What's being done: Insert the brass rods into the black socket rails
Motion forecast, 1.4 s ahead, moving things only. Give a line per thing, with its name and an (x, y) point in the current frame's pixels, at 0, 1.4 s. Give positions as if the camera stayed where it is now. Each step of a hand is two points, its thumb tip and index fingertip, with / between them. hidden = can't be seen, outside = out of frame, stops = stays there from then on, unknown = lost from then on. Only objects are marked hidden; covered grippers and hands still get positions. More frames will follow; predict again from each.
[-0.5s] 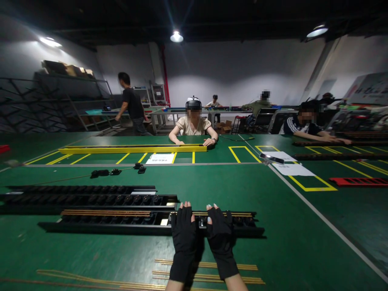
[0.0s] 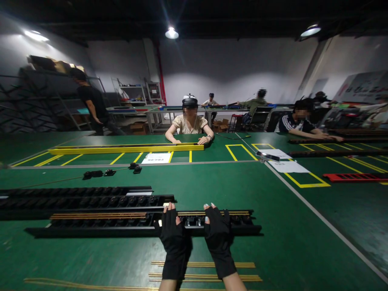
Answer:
left hand: (176, 219)/(174, 204) (204, 221)/(207, 207)

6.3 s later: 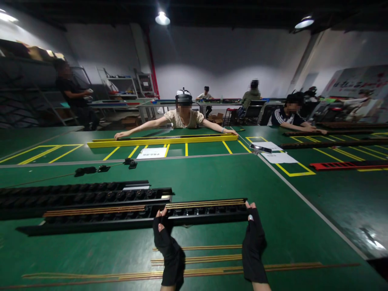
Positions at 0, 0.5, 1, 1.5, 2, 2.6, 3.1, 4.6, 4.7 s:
left hand: (160, 224)/(160, 213) (159, 224)/(157, 214) (201, 207)/(203, 196) stops
right hand: (251, 219)/(250, 207) (251, 219)/(252, 206) (208, 207)/(204, 196) (207, 208)/(204, 198) (212, 207)/(209, 197) (218, 206)/(216, 196) stops

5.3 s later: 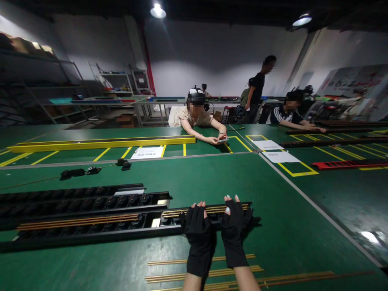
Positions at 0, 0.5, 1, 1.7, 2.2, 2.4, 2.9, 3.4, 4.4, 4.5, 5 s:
left hand: (202, 213)/(205, 205) (202, 213)/(205, 205) (202, 213)/(205, 205) (202, 213)/(205, 205) (202, 213)/(205, 205) (202, 213)/(205, 205) (202, 213)/(205, 205) (203, 213)/(205, 206) (198, 214)/(197, 202) (195, 215)/(197, 203) (200, 217)/(201, 206)
right hand: (228, 210)/(226, 200) (236, 209)/(233, 199) (240, 209)/(238, 200) (233, 210)/(231, 201) (228, 211)/(225, 201) (226, 211)/(224, 200) (219, 212)/(215, 201) (215, 214)/(211, 203) (211, 215)/(205, 204) stops

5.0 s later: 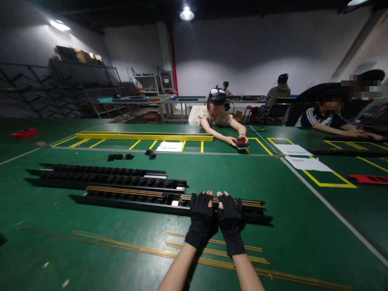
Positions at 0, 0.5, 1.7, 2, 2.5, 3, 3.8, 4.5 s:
left hand: (213, 205)/(214, 195) (209, 209)/(210, 196) (195, 203)/(197, 191) (191, 202)/(194, 191) (188, 202)/(190, 191) (198, 203)/(201, 192) (208, 205)/(211, 192) (215, 206)/(217, 195)

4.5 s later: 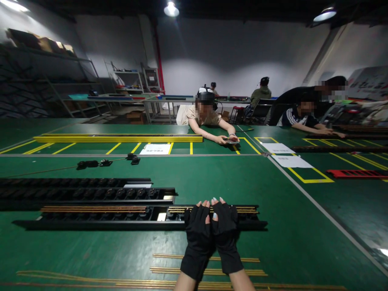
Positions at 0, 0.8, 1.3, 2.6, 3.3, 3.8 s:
right hand: (216, 215)/(211, 203) (225, 212)/(223, 202) (237, 211)/(235, 200) (250, 212)/(250, 200) (242, 211)/(240, 201) (232, 212)/(230, 200)

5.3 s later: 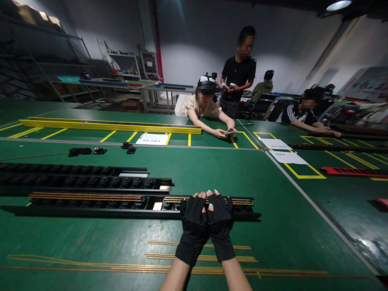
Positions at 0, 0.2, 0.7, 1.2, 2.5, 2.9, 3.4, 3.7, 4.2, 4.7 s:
left hand: (204, 206)/(205, 194) (196, 205)/(198, 192) (189, 204)/(191, 192) (181, 204)/(184, 193) (189, 205)/(193, 192) (197, 205)/(199, 193) (202, 208)/(205, 195) stops
right hand: (212, 206)/(208, 195) (213, 205)/(208, 195) (212, 205)/(208, 194) (212, 205)/(207, 195) (212, 205)/(207, 195) (212, 205)/(207, 195) (212, 206)/(208, 195) (211, 206)/(207, 195) (218, 205)/(215, 193) (224, 203)/(223, 193)

